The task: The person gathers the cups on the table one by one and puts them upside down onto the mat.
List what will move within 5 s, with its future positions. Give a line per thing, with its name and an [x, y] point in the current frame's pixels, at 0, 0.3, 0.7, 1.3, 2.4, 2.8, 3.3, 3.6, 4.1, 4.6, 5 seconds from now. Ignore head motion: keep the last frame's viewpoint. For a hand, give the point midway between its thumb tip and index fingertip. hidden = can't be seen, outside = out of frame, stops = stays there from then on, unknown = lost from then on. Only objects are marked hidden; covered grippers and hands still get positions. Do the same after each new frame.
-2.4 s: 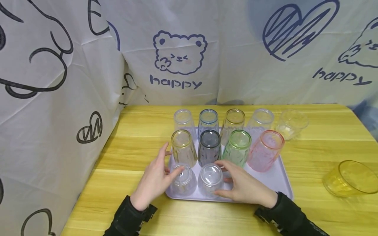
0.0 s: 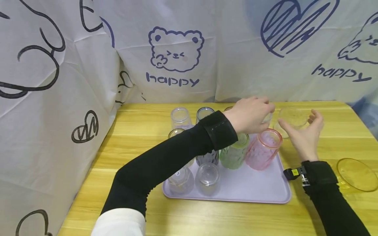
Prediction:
clear glass cup: [291, 123] [291, 122] [290, 120] [290, 120] [291, 108] [268, 115] [245, 124] [240, 126] [235, 131] [227, 132] [224, 132]
left hand: [264, 118] [263, 118] [261, 120] [259, 117] [240, 113] [236, 116] [231, 126] [227, 129] [227, 133] stops
right hand: [290, 114] [287, 114] [283, 114] [284, 114] [291, 104] [273, 111] [252, 118] [247, 120] [242, 122] [238, 125] [235, 123]

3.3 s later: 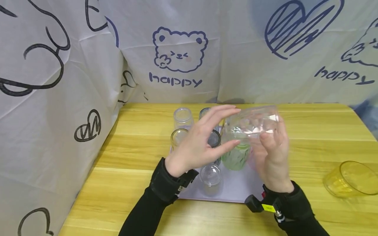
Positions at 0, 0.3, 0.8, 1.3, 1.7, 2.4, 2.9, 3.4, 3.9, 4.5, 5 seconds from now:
clear glass cup: [252, 125] [247, 127] [241, 131] [234, 133] [231, 133] [226, 133] [230, 142] [243, 156] [254, 170] [249, 175] [241, 182]
left hand: [235, 127] [231, 130] [231, 134] [231, 135] [230, 135] [223, 134] [230, 141] [241, 157] [250, 169] [248, 174] [242, 184]
right hand: [256, 119] [252, 121] [246, 123] [242, 126] [239, 124] [250, 119] [266, 122] [267, 131] [265, 138] stops

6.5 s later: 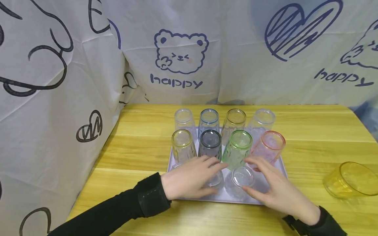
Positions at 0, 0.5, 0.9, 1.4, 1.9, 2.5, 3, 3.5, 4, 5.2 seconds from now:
yellow glass cup: [351, 180] [351, 180] [351, 180] [351, 180] [351, 180] [351, 180] [351, 180] [351, 180] [351, 180] [332, 175]
left hand: [219, 175] [208, 173] [209, 173] [209, 172] [212, 166] [229, 155] [253, 146] [267, 144] [273, 142] [271, 149]
right hand: [240, 171] [237, 174] [237, 175] [242, 173] [260, 165] [285, 156] [325, 145] unknown

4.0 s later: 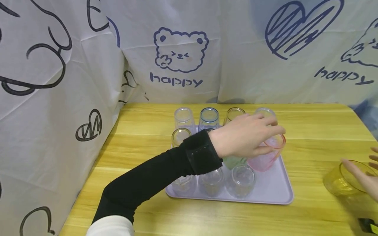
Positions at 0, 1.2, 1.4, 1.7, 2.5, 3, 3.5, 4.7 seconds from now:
yellow glass cup: [349, 178] [332, 174] [329, 173] [330, 167] [325, 153] [315, 149] [309, 147] [305, 151]
left hand: [273, 141] [272, 148] [271, 147] [270, 146] [281, 135] [291, 138] [311, 144] [309, 154]
right hand: [352, 152] [312, 164] [312, 163] [314, 156] [324, 140] [318, 137] [315, 141] [306, 136]

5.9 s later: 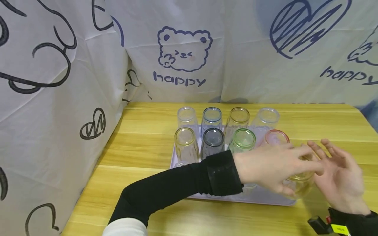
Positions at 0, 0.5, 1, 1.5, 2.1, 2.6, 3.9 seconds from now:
yellow glass cup: [298, 178] [285, 186] [280, 188] [276, 186] [277, 184] [274, 183] hidden
left hand: [300, 183] [290, 188] [286, 190] [280, 184] [271, 178] [233, 172] unknown
right hand: [319, 145] [317, 149] [311, 153] [302, 155] [290, 161] [273, 173] unknown

